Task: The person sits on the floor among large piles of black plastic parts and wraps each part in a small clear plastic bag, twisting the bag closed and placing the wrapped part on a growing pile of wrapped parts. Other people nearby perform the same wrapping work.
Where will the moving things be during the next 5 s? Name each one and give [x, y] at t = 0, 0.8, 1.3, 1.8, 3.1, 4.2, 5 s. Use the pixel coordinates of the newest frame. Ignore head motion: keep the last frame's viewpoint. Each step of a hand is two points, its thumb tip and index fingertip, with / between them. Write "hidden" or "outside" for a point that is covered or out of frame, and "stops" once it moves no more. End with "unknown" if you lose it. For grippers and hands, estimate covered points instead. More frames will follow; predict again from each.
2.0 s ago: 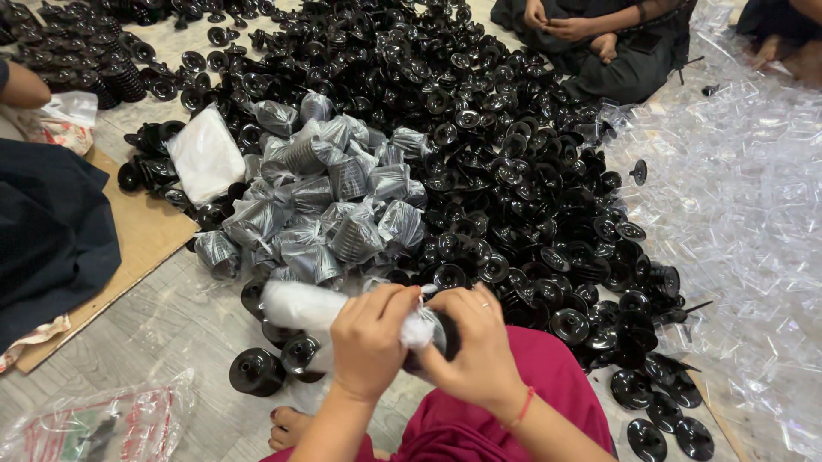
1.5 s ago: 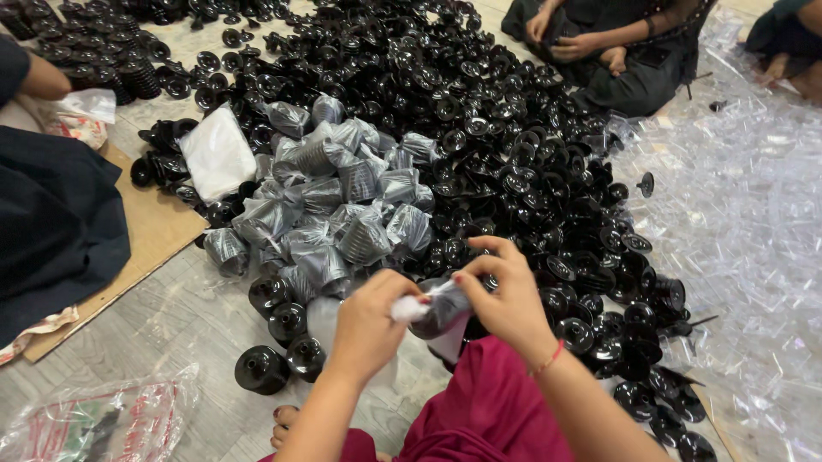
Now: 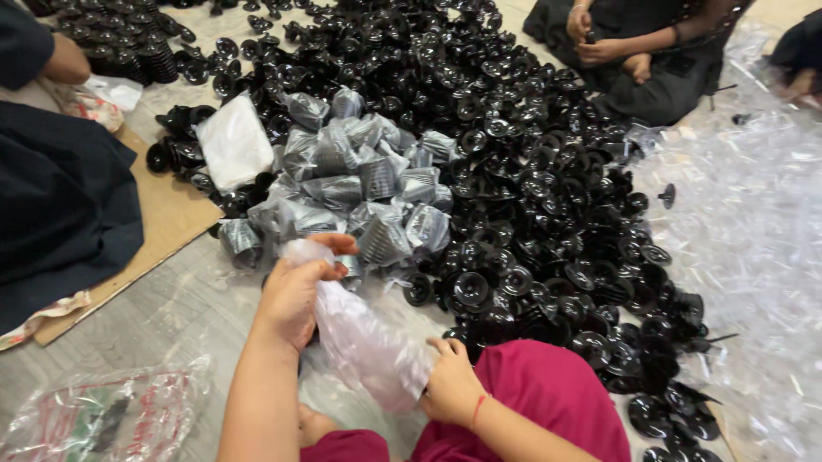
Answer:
bunch of clear plastic bags: [363, 336] [466, 393] [472, 412] [453, 436] [436, 427] [417, 442] [305, 315]
stack of black plastic discs: [330, 355] [330, 355] hidden hidden hidden [410, 378] [443, 298]
left hand: [329, 271]/[343, 245] [437, 316]/[439, 271] [432, 323]/[431, 297] [423, 339]/[423, 343] [403, 341]/[417, 342] [387, 346]/[376, 354] [415, 279]/[419, 252]
right hand: [401, 396]/[398, 367] [461, 345]/[445, 336] [447, 348]/[446, 316] [450, 334]/[440, 356] [455, 325]/[442, 336] [411, 326]/[408, 325] [480, 303]/[486, 288]

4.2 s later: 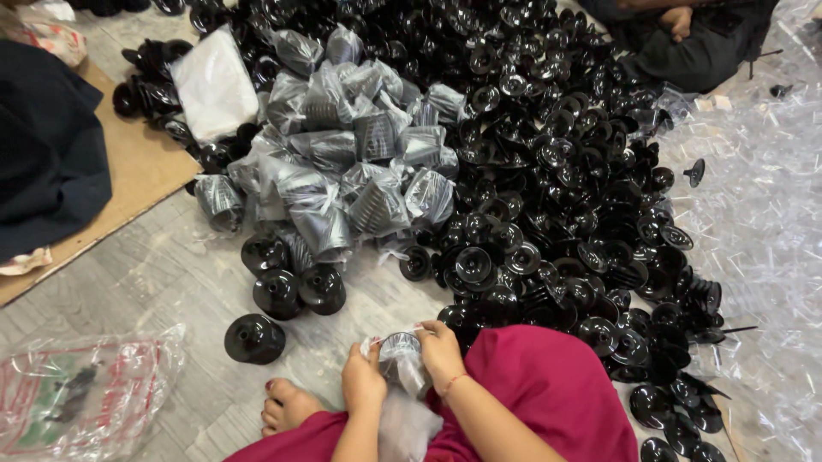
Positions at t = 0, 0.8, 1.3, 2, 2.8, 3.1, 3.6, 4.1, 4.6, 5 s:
bunch of clear plastic bags: [406, 424] [281, 294] [355, 373] [370, 358] [429, 396] [433, 401] [419, 419] [420, 419] [335, 312] [340, 321]
stack of black plastic discs: [402, 359] [446, 286] [448, 322] [443, 219] [483, 334] [485, 349] [475, 361] [471, 342] [478, 354] [487, 352]
left hand: [379, 323]/[366, 329] [413, 257]/[418, 226] [422, 284]/[406, 240] [397, 244]/[400, 246] [459, 293]/[466, 279] [462, 292]/[469, 283] [458, 303]/[467, 297] [444, 304]/[443, 294] [445, 306]/[454, 289] [455, 314]/[472, 298]
right hand: [405, 305]/[402, 303] [487, 289]/[495, 272] [480, 285]/[481, 281] [483, 231]/[477, 239] [460, 289]/[461, 289] [480, 278]/[458, 276] [475, 297]/[472, 289] [468, 323]/[466, 308] [469, 320]/[458, 299] [484, 280]/[477, 282]

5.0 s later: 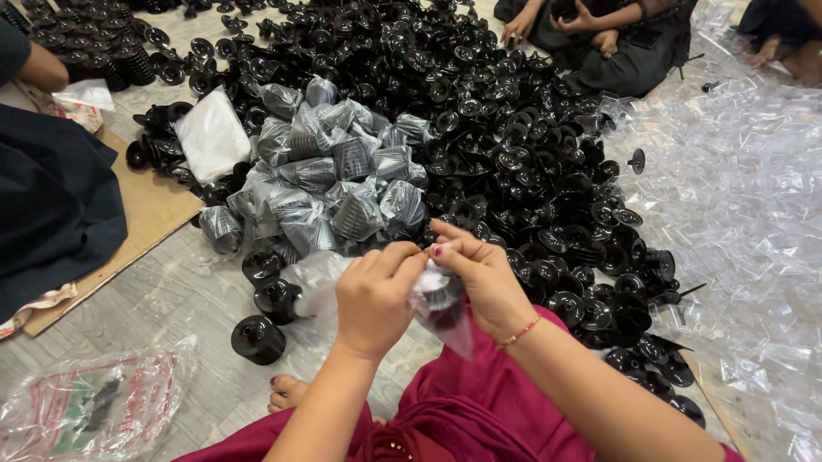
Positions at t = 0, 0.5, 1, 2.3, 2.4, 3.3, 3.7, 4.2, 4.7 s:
bunch of clear plastic bags: [321, 285] [390, 363] [374, 373] [392, 369] [393, 369] [395, 366] [399, 371] [409, 375] [404, 366]
stack of black plastic discs: [442, 299] [421, 297] [423, 309] [422, 309] [425, 303] [436, 302] [429, 317] [442, 312] [436, 316]
left hand: [414, 273]/[424, 256] [402, 259]/[413, 265] [415, 288]/[422, 279] [409, 277]/[414, 270] [411, 278]/[416, 270] [425, 266]/[433, 272] [413, 274]/[420, 291] [430, 299]/[436, 289] [431, 290]/[432, 289]
right hand: [442, 252]/[436, 255] [424, 272]/[429, 269] [430, 275]/[430, 278] [428, 270]/[424, 262] [425, 287]/[416, 273] [445, 273]/[443, 275] [445, 284]/[449, 282] [442, 288]/[444, 294] [445, 287]/[433, 270]

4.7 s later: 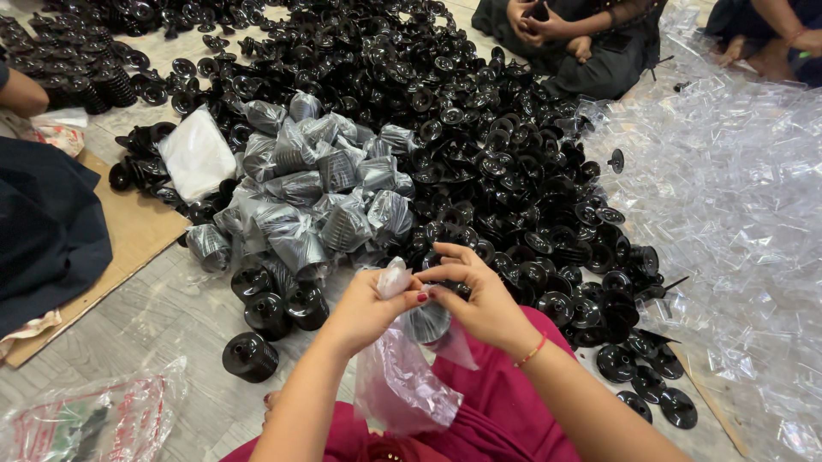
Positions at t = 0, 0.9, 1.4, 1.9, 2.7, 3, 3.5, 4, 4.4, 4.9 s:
bunch of clear plastic bags: [398, 375] [395, 390] [393, 390] [334, 296] [314, 300] [313, 298] [317, 344] [23, 314] outside outside
stack of black plastic discs: [428, 322] [422, 331] [433, 343] [444, 316] [457, 298] [464, 283] [449, 329] [350, 168] stops
stack of black plastic discs: [306, 305] [306, 305] [306, 305] [306, 305] [306, 305] [306, 305] [306, 305] [306, 305] [290, 306] [352, 312]
left hand: [421, 297]/[422, 296] [410, 300]/[409, 297] [415, 308]/[409, 297] [430, 288]/[438, 266] [446, 288]/[450, 273] [448, 289]/[448, 275] [306, 216]/[301, 202] [217, 234]/[217, 203] [132, 327]/[145, 282] [145, 330]/[156, 290]
right hand: [435, 293]/[422, 277] [424, 309]/[428, 298] [431, 327]/[430, 312] [442, 301]/[444, 283] [475, 271]/[465, 268] [488, 259]/[488, 256] [440, 277]/[441, 275] [378, 278]/[378, 250] [283, 326]/[272, 278] [351, 325]/[338, 293]

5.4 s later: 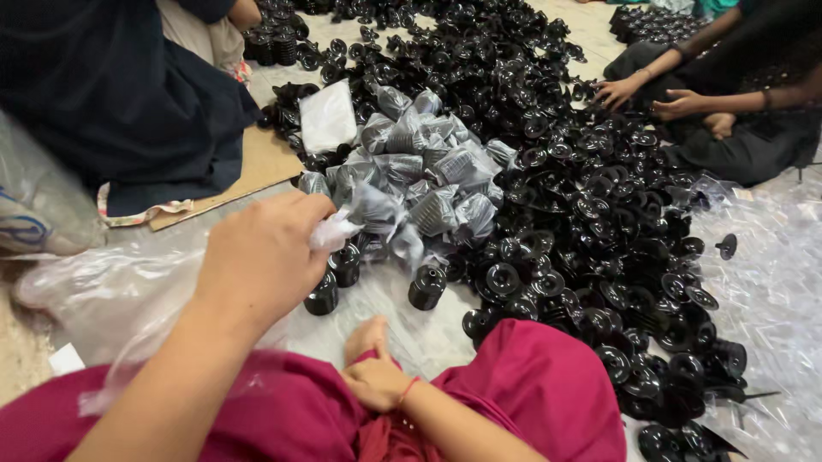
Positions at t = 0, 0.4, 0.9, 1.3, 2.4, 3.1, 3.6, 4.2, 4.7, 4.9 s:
bunch of clear plastic bags: [148, 302] [200, 367] [325, 345] [381, 321] [403, 351] [423, 335] [425, 336] [418, 361] [407, 362] [418, 380]
stack of black plastic discs: [426, 286] [426, 286] [426, 286] [429, 272] [426, 299] [426, 299] [426, 299] [426, 299] [429, 315] [426, 327]
left hand: [324, 242]/[323, 219] [328, 279]/[309, 262] [339, 282]/[343, 266] [359, 285]/[364, 271] [386, 304]/[388, 286] [415, 310]/[408, 306] [419, 319]/[415, 316] [414, 326]/[409, 335] [402, 304]/[400, 311] [401, 322]/[396, 327]
right hand: [312, 375]/[306, 382] [336, 363]/[361, 374] [384, 387]/[407, 393] [413, 289]/[416, 261] [407, 343]/[408, 318] [443, 294]/[441, 291] [458, 295]/[455, 304] [465, 306]/[467, 308] [446, 306]/[444, 304] [440, 310]/[438, 310]

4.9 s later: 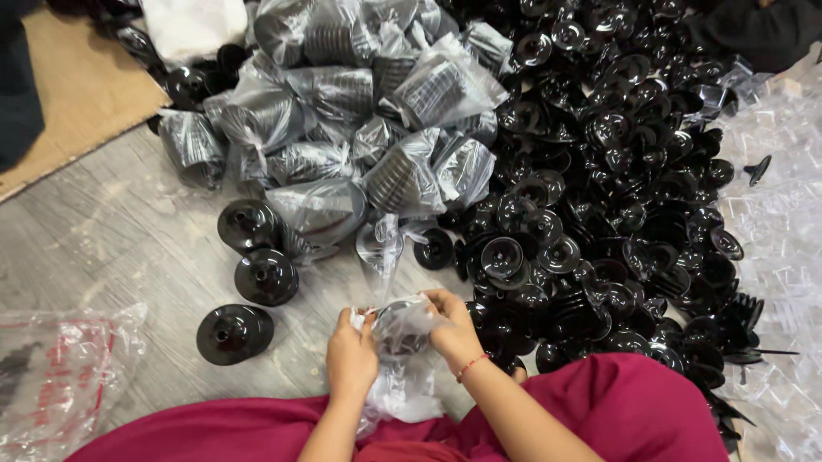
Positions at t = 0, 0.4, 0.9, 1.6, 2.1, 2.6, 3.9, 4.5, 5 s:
bunch of clear plastic bags: [401, 388] outside [294, 393] [352, 446] [327, 452] [350, 394] outside outside outside
stack of black plastic discs: [403, 326] [410, 400] [468, 459] [449, 459] [427, 409] [447, 306] outside [450, 440] outside
left hand: [369, 317]/[362, 319] [365, 333]/[376, 342] [392, 437]/[394, 422] [416, 427]/[400, 363] [380, 364]/[376, 337] [367, 335]/[369, 315] [448, 423]/[453, 412] [414, 404]/[408, 393] [440, 423]/[450, 392]
right hand: [419, 298]/[415, 295] [449, 327]/[424, 326] outside/[520, 461] [474, 412]/[484, 392] [467, 370]/[459, 360] [493, 315]/[490, 306] [480, 431]/[450, 409] outside/[452, 423] outside

